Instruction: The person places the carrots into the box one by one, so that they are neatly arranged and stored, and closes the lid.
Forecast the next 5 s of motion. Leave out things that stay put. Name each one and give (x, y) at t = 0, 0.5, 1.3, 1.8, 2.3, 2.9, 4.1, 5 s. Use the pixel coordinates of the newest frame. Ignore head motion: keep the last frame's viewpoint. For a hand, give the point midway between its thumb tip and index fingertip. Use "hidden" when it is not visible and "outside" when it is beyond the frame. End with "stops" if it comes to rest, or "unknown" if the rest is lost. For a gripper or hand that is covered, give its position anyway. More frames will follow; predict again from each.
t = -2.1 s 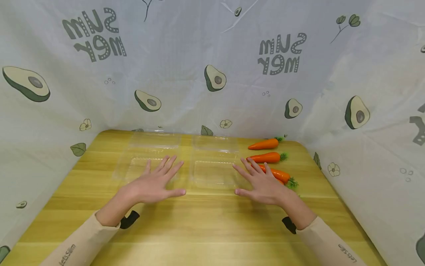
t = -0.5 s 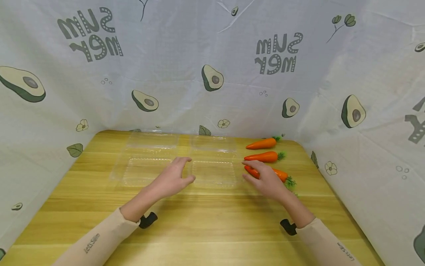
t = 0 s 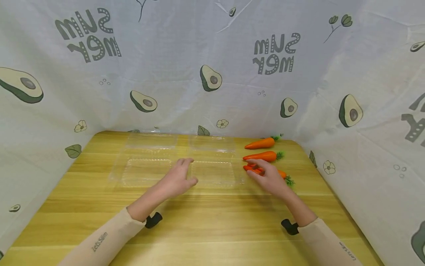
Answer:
orange toy carrot: (252, 172) (252, 172) (252, 172) (252, 172) (252, 172) (252, 172) (268, 179) (267, 178)
right hand: (255, 167) (260, 165) (267, 165) (271, 167) (277, 169) (282, 173) (282, 181) (282, 183)

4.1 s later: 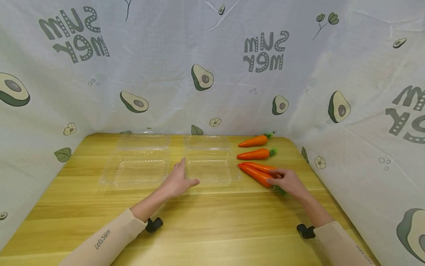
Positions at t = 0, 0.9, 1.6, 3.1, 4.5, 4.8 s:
orange toy carrot: (256, 175) (256, 175) (256, 175) (258, 174) (261, 167) (257, 164)
right hand: (275, 177) (275, 179) (275, 181) (276, 179) (276, 170) (275, 167)

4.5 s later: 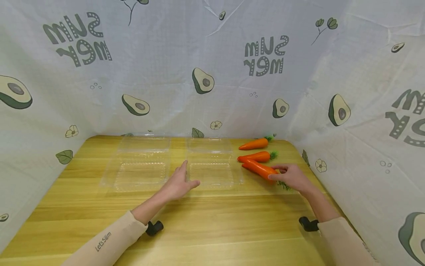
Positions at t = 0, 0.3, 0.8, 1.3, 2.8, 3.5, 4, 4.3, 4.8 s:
orange toy carrot: (262, 170) (258, 166) (255, 162) (247, 158) (220, 160) (213, 163) (210, 165) stops
right hand: (277, 173) (275, 170) (273, 165) (266, 163) (237, 161) (229, 163) (227, 164) (226, 165) (226, 168)

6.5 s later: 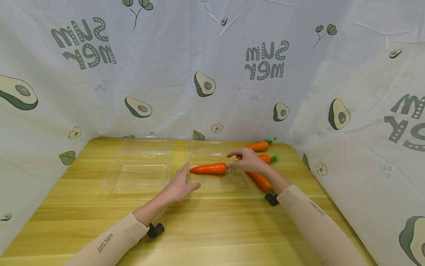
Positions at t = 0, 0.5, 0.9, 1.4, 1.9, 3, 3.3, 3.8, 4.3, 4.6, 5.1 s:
right hand: (235, 163) (243, 163) (248, 165) (254, 168) (260, 171) (270, 175) (273, 175) (274, 176) (274, 178) stops

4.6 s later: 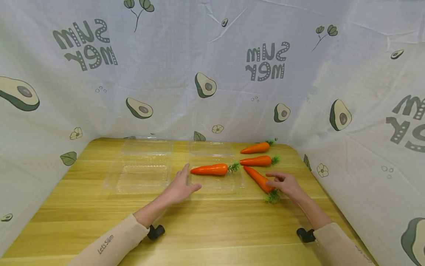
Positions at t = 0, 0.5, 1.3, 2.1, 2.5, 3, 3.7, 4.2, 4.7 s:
orange toy carrot: (261, 180) (261, 180) (261, 180) (260, 180) (261, 180) (261, 180) (262, 179) (265, 175) (264, 169)

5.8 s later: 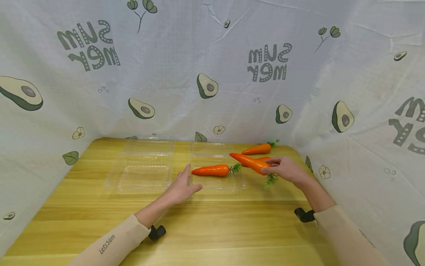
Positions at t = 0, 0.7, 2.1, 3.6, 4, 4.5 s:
orange toy carrot: (252, 163) (237, 164) (216, 172) (214, 180) stops
right hand: (271, 167) (255, 167) (232, 173) (231, 183) (232, 182) (233, 178)

